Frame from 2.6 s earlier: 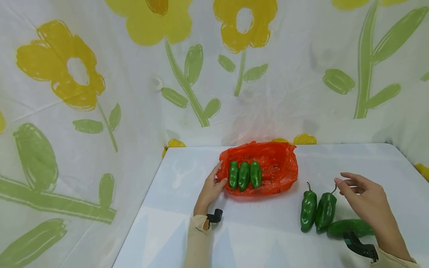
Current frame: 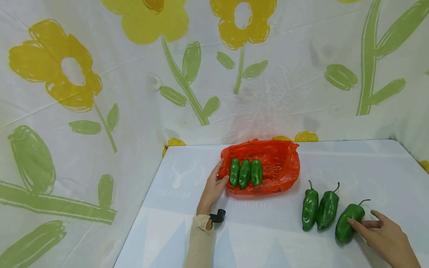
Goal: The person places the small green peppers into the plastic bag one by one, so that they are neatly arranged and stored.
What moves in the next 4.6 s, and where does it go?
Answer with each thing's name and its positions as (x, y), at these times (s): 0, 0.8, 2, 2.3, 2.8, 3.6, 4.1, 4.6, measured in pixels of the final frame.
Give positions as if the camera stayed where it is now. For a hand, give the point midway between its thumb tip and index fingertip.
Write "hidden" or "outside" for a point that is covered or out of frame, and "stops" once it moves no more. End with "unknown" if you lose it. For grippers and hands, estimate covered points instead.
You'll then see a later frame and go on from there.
long curved green pepper: (349, 223) (345, 224) (348, 216) (346, 213) (339, 203) (323, 188) (314, 181) (307, 173)
right hand: (367, 221) (356, 222) (356, 213) (354, 208) (347, 196) (329, 181) (319, 174) (311, 167)

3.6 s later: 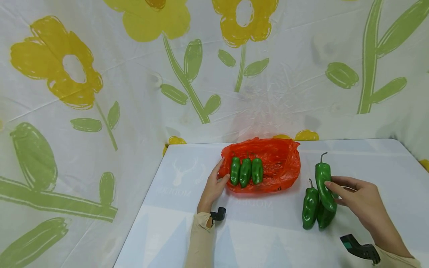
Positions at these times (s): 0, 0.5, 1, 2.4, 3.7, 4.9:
long curved green pepper: (324, 186) (315, 179) (308, 172) (295, 162) (279, 155) (269, 157)
right hand: (329, 180) (319, 173) (312, 165) (298, 156) (281, 150) (271, 153)

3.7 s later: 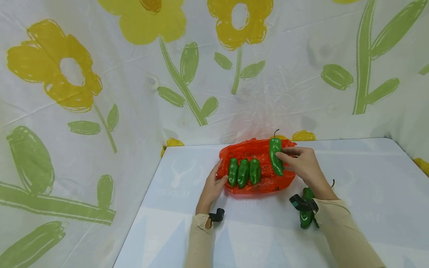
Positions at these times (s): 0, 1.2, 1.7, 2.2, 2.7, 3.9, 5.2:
long curved green pepper: (276, 156) (266, 158) (265, 160) (264, 164) (265, 167) (264, 170) (262, 172)
right hand: (278, 151) (268, 154) (268, 156) (267, 160) (267, 164) (267, 168) (265, 171)

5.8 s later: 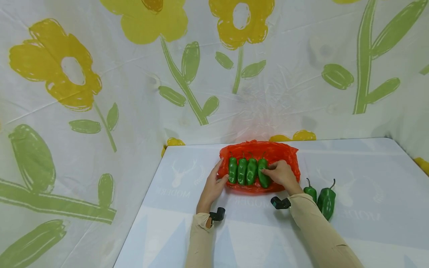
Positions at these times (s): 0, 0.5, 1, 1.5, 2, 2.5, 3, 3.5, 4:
right hand: (265, 172) (264, 172) (265, 171) (266, 169) (266, 160) (268, 159) (277, 159) (289, 159) (299, 161)

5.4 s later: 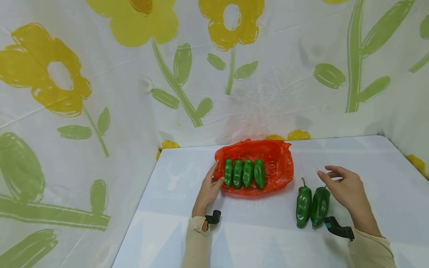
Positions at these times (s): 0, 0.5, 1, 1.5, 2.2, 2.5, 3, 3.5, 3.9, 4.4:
plump green pepper: (320, 206) (320, 206) (320, 206) (320, 208) (319, 208) (319, 206) (321, 203) (320, 200) (321, 198) (322, 195)
right hand: (323, 170) (326, 176) (326, 180) (324, 188) (321, 195) (322, 195) (323, 191) (323, 187) (324, 184) (325, 182)

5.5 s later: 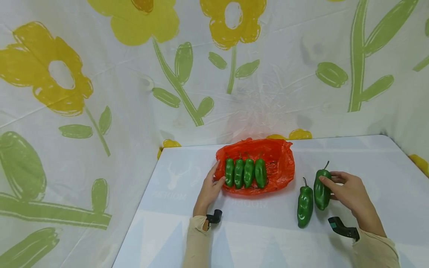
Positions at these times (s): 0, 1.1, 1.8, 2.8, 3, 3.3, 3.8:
plump green pepper: (322, 189) (318, 184) (315, 178) (306, 173) (305, 171) (302, 169) (296, 166)
right hand: (326, 176) (322, 170) (318, 163) (307, 158) (306, 157) (303, 155) (296, 151)

